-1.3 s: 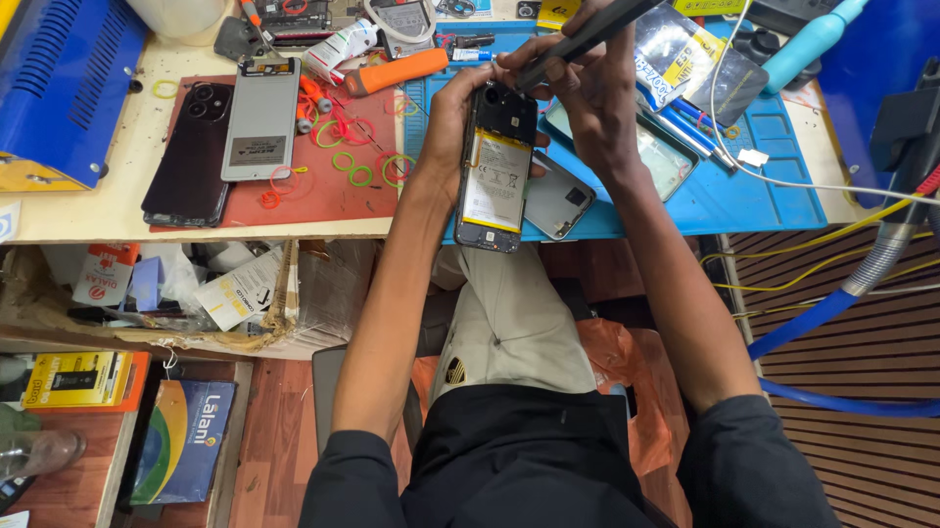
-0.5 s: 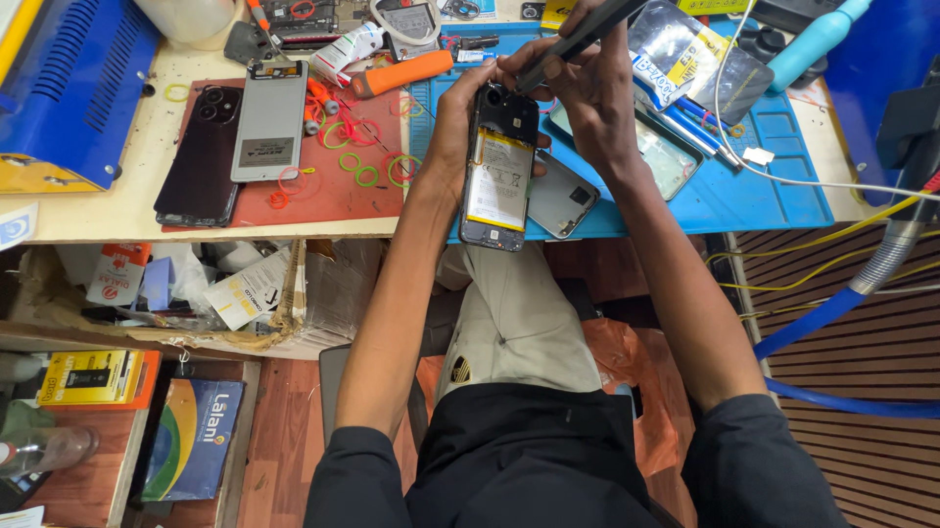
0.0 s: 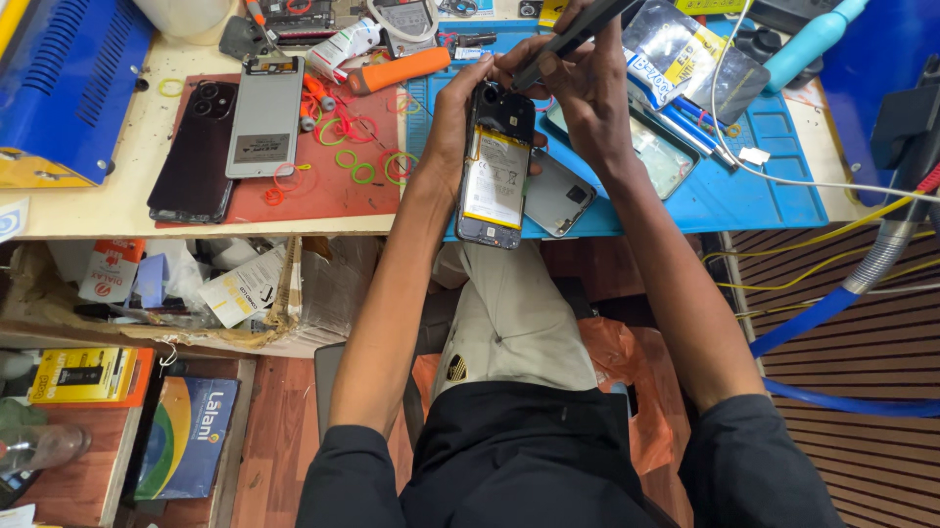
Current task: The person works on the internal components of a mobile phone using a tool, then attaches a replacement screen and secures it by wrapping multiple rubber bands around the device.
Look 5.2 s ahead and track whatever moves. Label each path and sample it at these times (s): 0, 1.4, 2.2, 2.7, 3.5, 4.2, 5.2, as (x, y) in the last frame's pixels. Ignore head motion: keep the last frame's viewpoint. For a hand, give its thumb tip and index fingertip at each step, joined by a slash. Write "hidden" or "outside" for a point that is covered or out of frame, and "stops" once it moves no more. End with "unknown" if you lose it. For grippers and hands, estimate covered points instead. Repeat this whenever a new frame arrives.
opened black phone with exposed battery: (496, 164) (460, 122) (415, 105) (399, 121) (417, 135) (537, 123) (537, 126)
dark grey electric screwdriver: (576, 35) (604, 36) (466, 46) (445, 67) (465, 70) (555, 43) (544, 51)
left hand: (481, 53)/(536, 52) (407, 21)/(478, 54) (364, 38)/(404, 29) (325, 35)/(382, 33) (354, 52)/(399, 51) (499, 25)/(545, 39) (497, 34)/(536, 49)
right hand: (543, 58)/(563, 30) (619, 11)/outside (493, 78)/(495, 64) (471, 96)/(469, 79) (503, 85)/(492, 64) (524, 80)/(527, 67) (515, 88)/(517, 68)

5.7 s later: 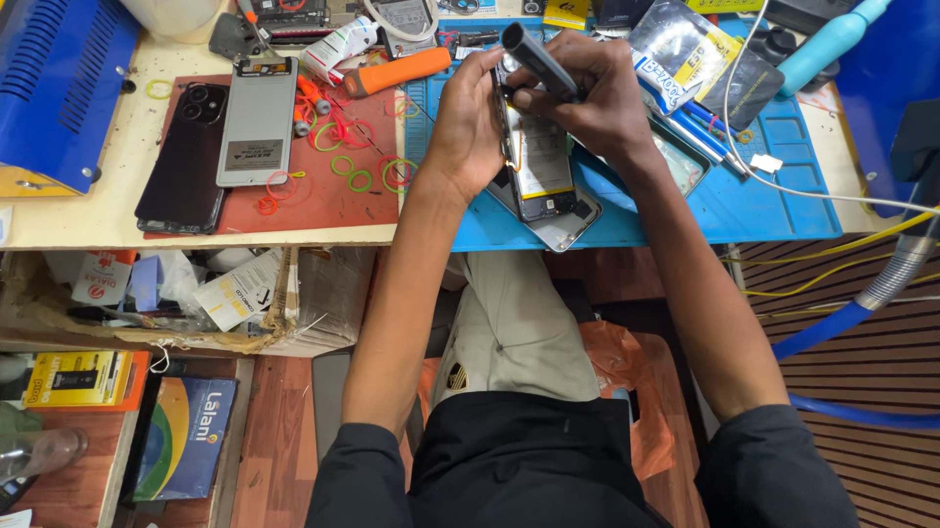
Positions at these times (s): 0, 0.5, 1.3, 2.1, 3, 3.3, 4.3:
dark grey electric screwdriver: (540, 63) (601, 25) (604, 35) (590, 35) stops
left hand: (492, 45)/(538, 58) (530, 95)/(527, 58) (536, 89)/(532, 58) (531, 103)/(530, 52) stops
right hand: (518, 105)/(515, 76) (622, 12)/outside (576, 48)/(600, 27) (545, 59)/(570, 42) (529, 61)/(551, 35) stops

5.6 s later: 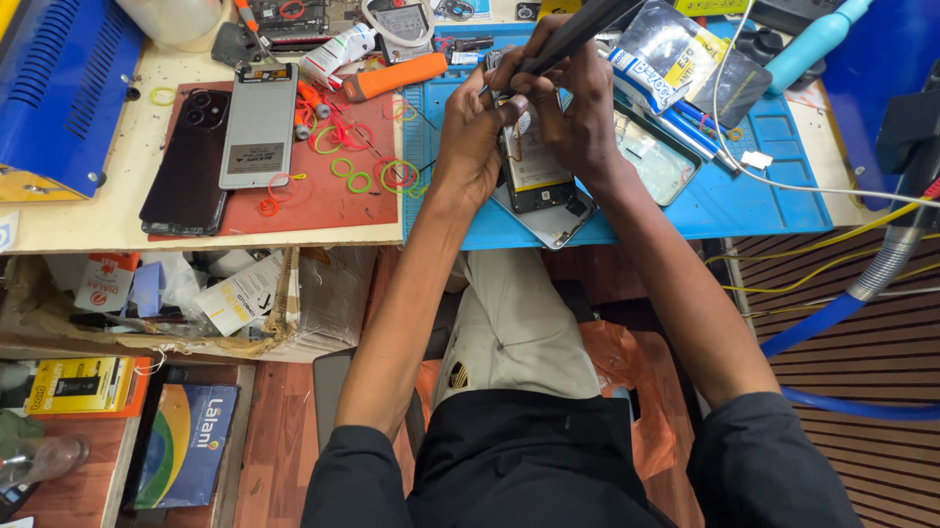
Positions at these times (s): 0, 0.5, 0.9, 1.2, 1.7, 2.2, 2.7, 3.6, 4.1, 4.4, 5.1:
opened black phone with exposed battery: (533, 135) (527, 133) (406, 80) (406, 79) (392, 79) (384, 102) (458, 93) (476, 107) (477, 105) (482, 106) (487, 108)
dark grey electric screwdriver: (573, 35) (656, 18) (604, 29) (540, 41) (489, 69) (459, 46) (493, 58) (504, 42) (509, 42) (518, 37) (522, 38)
left hand: (522, 109)/(517, 58) (516, 104)/(511, 52) (378, 45)/(382, 20) (361, 38)/(401, 21) (316, 54)/(370, 15) (278, 56)/(356, 24) (355, 45)/(424, 16) (424, 81)/(440, 38) (444, 92)/(449, 50) (452, 92)/(454, 41) (449, 92)/(456, 46)
right hand: (523, 68)/(536, 40) (611, 24)/(635, 0) (590, 26)/(591, 8) (531, 78)/(529, 64) (496, 93)/(513, 92) (470, 79)/(470, 75) (456, 108)/(478, 88) (462, 123)/(505, 78) (463, 121)/(503, 72) (466, 119)/(515, 69) (467, 126)/(520, 66)

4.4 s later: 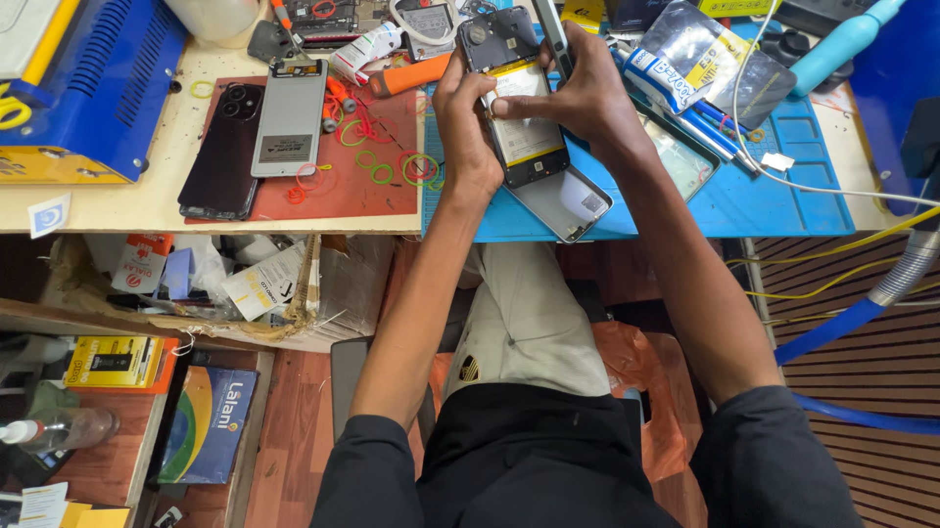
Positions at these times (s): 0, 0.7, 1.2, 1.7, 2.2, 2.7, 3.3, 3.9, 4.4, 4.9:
dark grey electric screwdriver: (552, 32) (557, 33) (554, 33) (559, 34) (560, 38) (558, 39) (562, 40) (564, 44) stops
left hand: (486, 85)/(490, 35) (483, 84)/(492, 39) (484, 83)/(488, 38) (470, 76)/(468, 24) (475, 84)/(471, 23) (484, 70)/(476, 20) (490, 69)/(455, 16) (495, 80)/(462, 21) (492, 79)/(463, 17) (482, 85)/(470, 20)

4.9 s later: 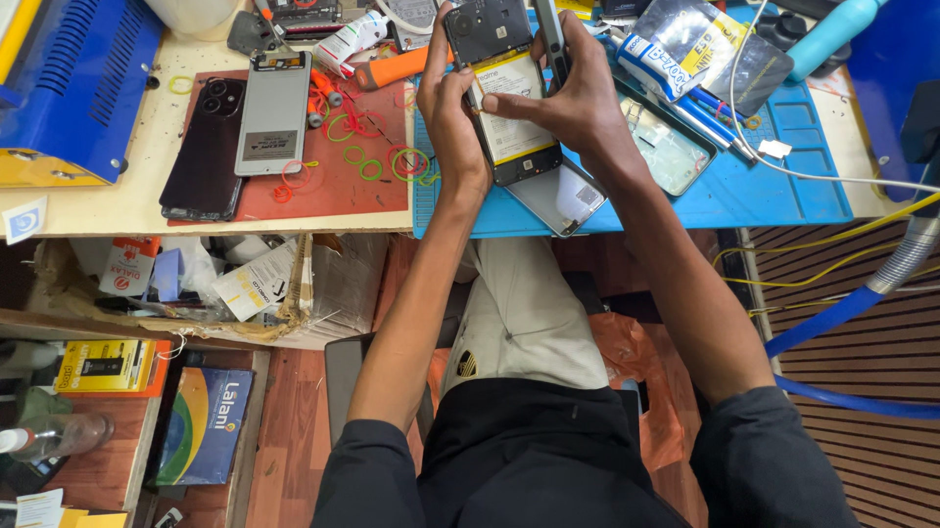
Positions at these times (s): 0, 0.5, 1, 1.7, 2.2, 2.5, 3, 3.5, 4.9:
opened black phone with exposed battery: (504, 92) (504, 93) (515, 90) (503, 87) (496, 84) (500, 89) (516, 87) (519, 92) (444, 119)
dark grey electric screwdriver: (552, 35) (550, 35) (557, 37) (565, 39) (559, 101) (577, 148) stops
grey phone back cover: (558, 195) (558, 195) (558, 195) (558, 195) (558, 195) (558, 195) (558, 195) (558, 195) (539, 171)
left hand: (467, 76)/(453, 8) (475, 83)/(452, 14) (454, 65)/(475, 35) (459, 79)/(464, 28) (446, 77)/(462, 20) (467, 67)/(481, 34) (486, 86)/(485, 25) (480, 72)/(491, 32) (438, 41)/(430, 66)
right hand: (488, 107)/(546, 61) (492, 106)/(545, 61) (500, 92)/(539, 61) (549, 54)/(555, 26) (549, 96)/(557, 83) (597, 53)/(579, 39) (668, 146)/(661, 113) (653, 126)/(662, 100) (557, 161)/(582, 134)

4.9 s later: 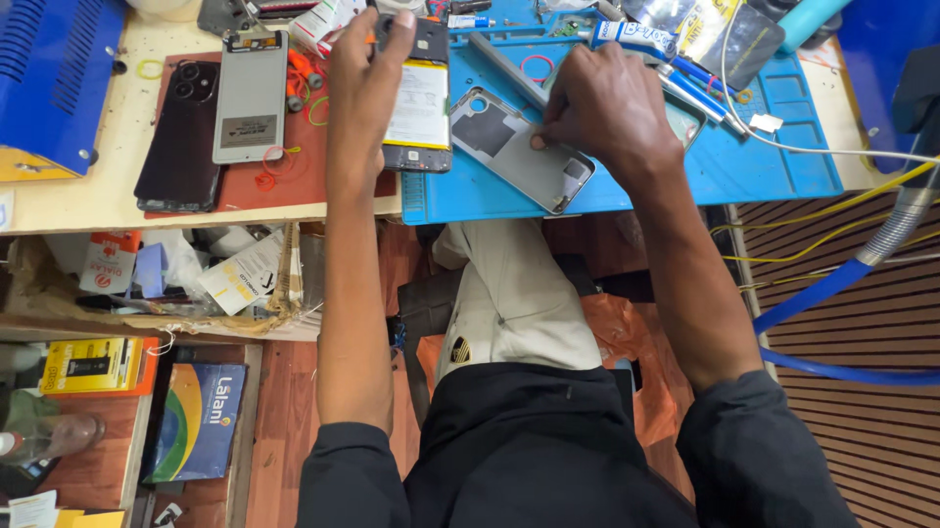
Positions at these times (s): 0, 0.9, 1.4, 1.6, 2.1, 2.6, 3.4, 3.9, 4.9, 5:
opened black phone with exposed battery: (416, 95) (478, 135) stops
grey phone back cover: (519, 150) (539, 70) (508, 78) (460, 54) (489, 69) (531, 73) (535, 89) stops
left hand: (407, 14)/(401, 42) (453, 22)/(452, 70) (446, 26)/(459, 21) (382, 15)/(408, 14) (413, 14)/(460, 8) (462, 25)/(498, 26) (473, 28)/(506, 35) (474, 28)/(514, 38) (470, 29)/(509, 23) (476, 43)/(502, 19)
right hand: (537, 140)/(561, 111) (580, 66)/(597, 47) (564, 44)/(566, 33) (618, 74)/(606, 66) (621, 104)/(621, 95) (598, 33)/(608, 28) (535, 53)/(553, 29) (523, 52)/(532, 37) (527, 53)/(545, 28) (526, 53)/(540, 30)

